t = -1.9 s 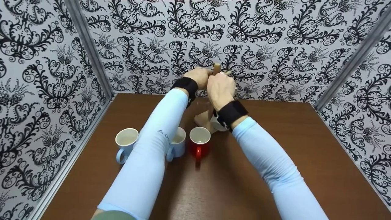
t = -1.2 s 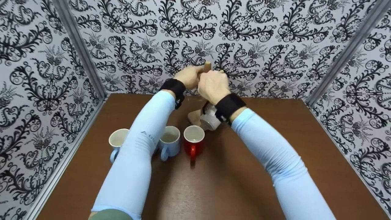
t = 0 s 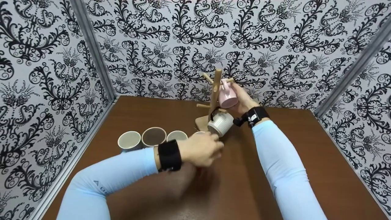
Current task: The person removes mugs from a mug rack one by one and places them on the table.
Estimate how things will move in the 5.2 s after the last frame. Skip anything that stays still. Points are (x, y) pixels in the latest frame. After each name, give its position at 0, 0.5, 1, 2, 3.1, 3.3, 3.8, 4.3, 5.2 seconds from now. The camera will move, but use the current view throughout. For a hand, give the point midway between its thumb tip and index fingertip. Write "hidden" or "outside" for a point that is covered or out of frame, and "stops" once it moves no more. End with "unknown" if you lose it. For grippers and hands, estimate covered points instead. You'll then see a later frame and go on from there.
pink mug: (228, 97) (229, 97) (228, 97) (230, 93) (237, 92) (237, 92) (239, 93) (238, 94) (243, 105)
left hand: (221, 154) (221, 176) (216, 196) (215, 211) (214, 208) (214, 209) (217, 204) (219, 202) (224, 194)
right hand: (228, 87) (228, 87) (229, 87) (233, 82) (240, 81) (241, 81) (242, 81) (241, 82) (246, 94)

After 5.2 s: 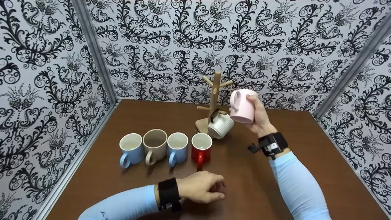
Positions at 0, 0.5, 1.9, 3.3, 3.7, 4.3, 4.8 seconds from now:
pink mug: (243, 106) (243, 120) (240, 149) (234, 161) (234, 161) (234, 157) (233, 153)
left hand: (225, 194) (231, 178) (230, 165) (227, 171) (225, 170) (227, 171) (231, 169)
right hand: (245, 95) (242, 111) (238, 143) (232, 157) (230, 160) (235, 156) (241, 152)

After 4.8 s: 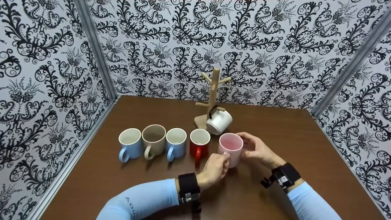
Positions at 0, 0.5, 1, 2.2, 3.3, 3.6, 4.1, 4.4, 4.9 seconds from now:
pink mug: (230, 149) (230, 146) (228, 145) (223, 143) stops
left hand: (228, 163) (230, 161) (229, 160) (226, 157) (228, 160) (228, 163) (223, 165) (224, 165) (222, 177)
right hand: (239, 148) (243, 146) (246, 147) (248, 149) (245, 150) (243, 148) (243, 141) (243, 137) (242, 131)

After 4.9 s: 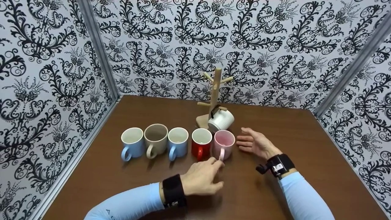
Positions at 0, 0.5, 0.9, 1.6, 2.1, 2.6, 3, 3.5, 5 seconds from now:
white mug with black handle: (221, 120) (221, 120) (221, 120) (221, 121) (221, 121) (226, 119) (229, 118) (231, 117) (240, 118)
left hand: (223, 176) (219, 191) (219, 194) (219, 194) (219, 195) (219, 195) (219, 194) (219, 194) (222, 188)
right hand: (244, 131) (238, 125) (233, 122) (227, 120) (225, 120) (228, 116) (228, 112) (229, 110) (240, 110)

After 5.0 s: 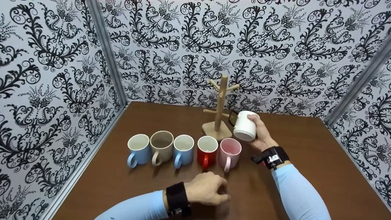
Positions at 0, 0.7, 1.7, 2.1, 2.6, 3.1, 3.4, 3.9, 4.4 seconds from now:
white mug with black handle: (246, 126) (253, 132) (252, 148) (249, 153) (246, 157) (246, 160) (246, 164) (246, 163) (251, 161)
left hand: (227, 198) (231, 189) (233, 166) (231, 156) (233, 157) (229, 161) (229, 168) (232, 171) (242, 173)
right hand: (247, 118) (253, 124) (250, 143) (246, 148) (242, 153) (244, 154) (243, 158) (244, 159) (253, 159)

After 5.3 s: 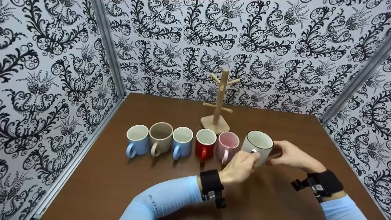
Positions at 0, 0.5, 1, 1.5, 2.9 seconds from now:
right hand: (265, 159) (270, 165) (270, 166) (270, 169) (267, 170)

